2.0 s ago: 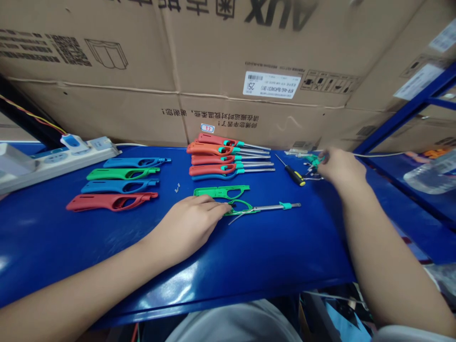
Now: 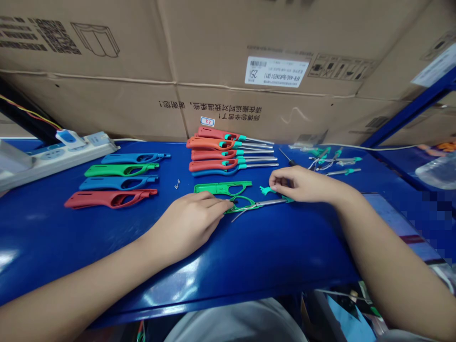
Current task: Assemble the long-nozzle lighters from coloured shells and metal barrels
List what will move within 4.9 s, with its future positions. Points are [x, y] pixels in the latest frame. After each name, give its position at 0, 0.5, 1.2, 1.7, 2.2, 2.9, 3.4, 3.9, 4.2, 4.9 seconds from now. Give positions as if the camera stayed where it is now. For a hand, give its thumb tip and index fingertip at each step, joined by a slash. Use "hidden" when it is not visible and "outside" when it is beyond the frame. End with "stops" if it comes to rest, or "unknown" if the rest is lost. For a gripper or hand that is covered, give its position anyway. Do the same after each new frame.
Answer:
green lighter shell with metal barrel: [241, 205] [241, 205] [241, 207] [236, 210] [234, 210] stops
teal plastic trigger: [266, 190] [266, 190] [267, 187] [241, 205] [238, 208] stops
right hand: [272, 188]/[274, 191] [266, 183]/[272, 186] [273, 193]/[274, 192] [252, 206]/[251, 209] [248, 208]/[249, 212] [246, 211]/[247, 214] [245, 212]/[245, 215] [243, 215]/[242, 212] [241, 219]/[238, 208] [242, 216]/[241, 212]

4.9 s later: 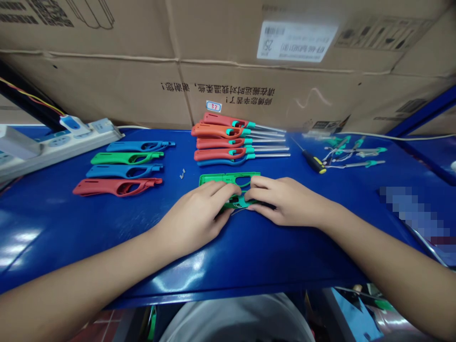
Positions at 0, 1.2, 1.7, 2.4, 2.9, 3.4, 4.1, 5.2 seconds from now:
green lighter shell with metal barrel: [237, 202] [243, 206] [244, 206] stops
left hand: [231, 209]/[240, 199] [235, 200]/[245, 193] [235, 200]/[248, 194] [238, 198]/[248, 197] [235, 197]/[248, 194] [239, 198]/[247, 194] [236, 214]/[247, 194] [232, 215]/[247, 203]
right hand: [250, 208]/[249, 204] [304, 143]/[294, 140] [292, 153]/[283, 147] [287, 158]/[280, 153] [284, 161]/[277, 156] [283, 162]/[276, 157] [342, 139]/[345, 132] unknown

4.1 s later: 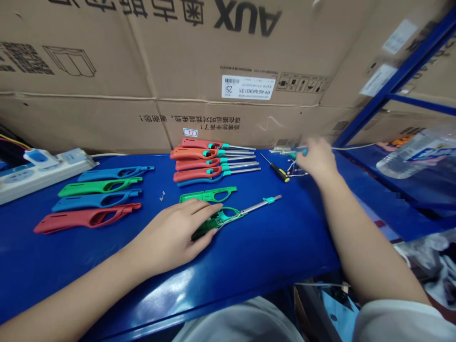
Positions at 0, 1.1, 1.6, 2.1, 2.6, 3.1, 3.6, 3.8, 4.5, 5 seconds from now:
small silver piezo igniter with wire: hidden hidden hidden hidden hidden [305, 143] [218, 203] [219, 206] [220, 208] [220, 210]
left hand: [215, 228]/[224, 208] [212, 229]/[225, 216] [212, 229]/[225, 216] [212, 230]/[225, 217] [213, 230]/[225, 216] [212, 230]/[226, 218] [220, 216]/[223, 201] [220, 217]/[225, 217] [219, 214]/[223, 224] [219, 213]/[217, 230]

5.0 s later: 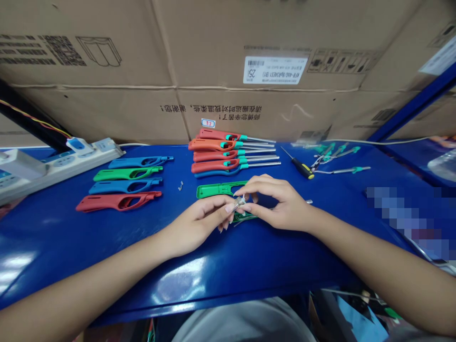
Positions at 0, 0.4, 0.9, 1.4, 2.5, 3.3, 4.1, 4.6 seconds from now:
small silver piezo igniter with wire: [239, 203] [239, 203] [241, 204] [240, 204] [229, 197] [232, 203] stops
left hand: [238, 206]/[235, 223] [237, 206]/[234, 223] [239, 208]/[239, 225] [238, 207]/[238, 223] [227, 196]/[224, 210] [233, 202]/[226, 216] [231, 201]/[226, 214] [234, 202]/[232, 214]
right hand: [242, 210]/[237, 199] [242, 210]/[236, 199] [248, 212]/[246, 202] [246, 211]/[245, 202] [240, 202]/[244, 201] stops

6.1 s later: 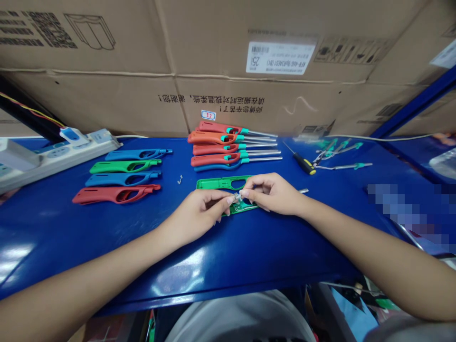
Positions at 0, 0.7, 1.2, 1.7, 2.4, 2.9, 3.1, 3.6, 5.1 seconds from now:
small silver piezo igniter with wire: [237, 198] [237, 197] [236, 194] [236, 194] [229, 200] [230, 204] [229, 207] stops
left hand: [236, 200]/[233, 215] [238, 200]/[232, 215] [237, 196]/[230, 212] [236, 197]/[229, 212] [236, 208]/[234, 196] [228, 208]/[232, 207] [227, 213]/[229, 211] [227, 211]/[229, 214] [224, 215]/[224, 215]
right hand: [238, 194]/[246, 199] [240, 195]/[245, 197] [240, 192]/[242, 196] [242, 192]/[242, 194] [240, 194]/[243, 197] [240, 188]/[239, 191] [242, 186]/[238, 189] [242, 186]/[238, 189] [234, 207]/[239, 209]

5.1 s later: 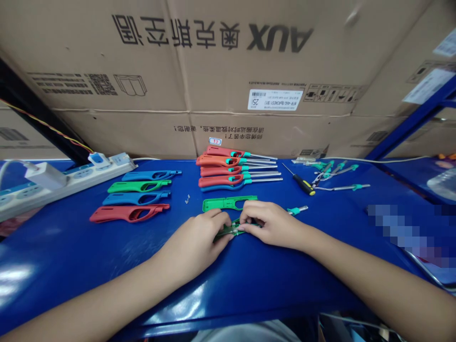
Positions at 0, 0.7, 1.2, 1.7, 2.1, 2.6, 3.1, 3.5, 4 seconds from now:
right hand: [239, 227]/[244, 229] [242, 229]/[241, 229] [242, 224]/[245, 226] [239, 226]/[239, 224] [240, 225]/[241, 226] [241, 225]/[242, 226] [241, 226]/[241, 226] [242, 226]/[240, 226] [255, 231]/[255, 229]

